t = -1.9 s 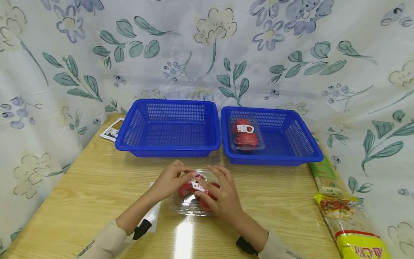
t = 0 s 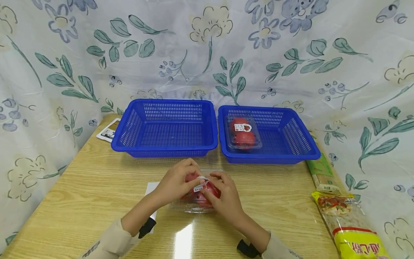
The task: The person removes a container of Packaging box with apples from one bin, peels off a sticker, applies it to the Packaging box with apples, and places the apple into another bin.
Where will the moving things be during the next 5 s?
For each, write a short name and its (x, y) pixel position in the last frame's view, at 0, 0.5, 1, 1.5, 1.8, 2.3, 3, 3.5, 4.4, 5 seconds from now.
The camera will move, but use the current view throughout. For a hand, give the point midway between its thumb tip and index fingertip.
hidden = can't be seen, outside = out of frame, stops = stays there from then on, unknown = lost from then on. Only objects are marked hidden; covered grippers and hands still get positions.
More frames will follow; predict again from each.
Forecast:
left hand: (198, 182) (200, 184) (198, 174) (194, 176) (194, 177) (194, 177) (195, 177) (192, 171) (189, 186) (172, 185)
right hand: (199, 184) (199, 187) (199, 190) (197, 193) (196, 194) (197, 194) (199, 193) (194, 186) (200, 187) (212, 186)

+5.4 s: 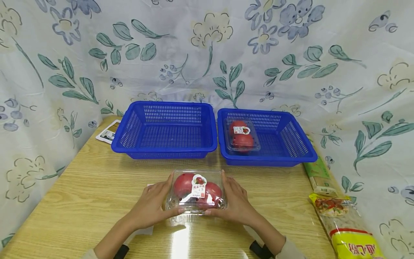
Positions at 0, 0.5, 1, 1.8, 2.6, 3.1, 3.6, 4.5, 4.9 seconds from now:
clear plastic box of red apples: (197, 192) (197, 192) (198, 192) (203, 191) (210, 186) (221, 177) (241, 160) (268, 129) (275, 126)
white fruit label sticker: (199, 186) (199, 186) (199, 188) (204, 185) (212, 180) (223, 173) (245, 155) (271, 123) (277, 120)
left hand: (174, 190) (176, 191) (176, 193) (180, 190) (186, 183) (196, 175) (204, 171) (227, 150) (227, 149)
right hand: (211, 190) (211, 190) (211, 189) (215, 188) (222, 183) (232, 177) (252, 164) (278, 133) (283, 129)

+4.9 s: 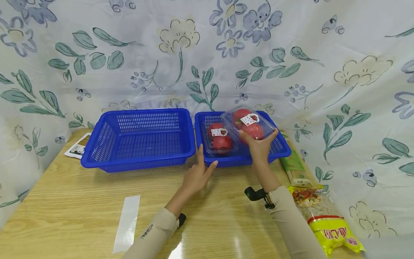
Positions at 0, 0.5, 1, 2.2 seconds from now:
clear plastic box of red apples: (248, 125) (253, 124) (254, 125) (253, 133)

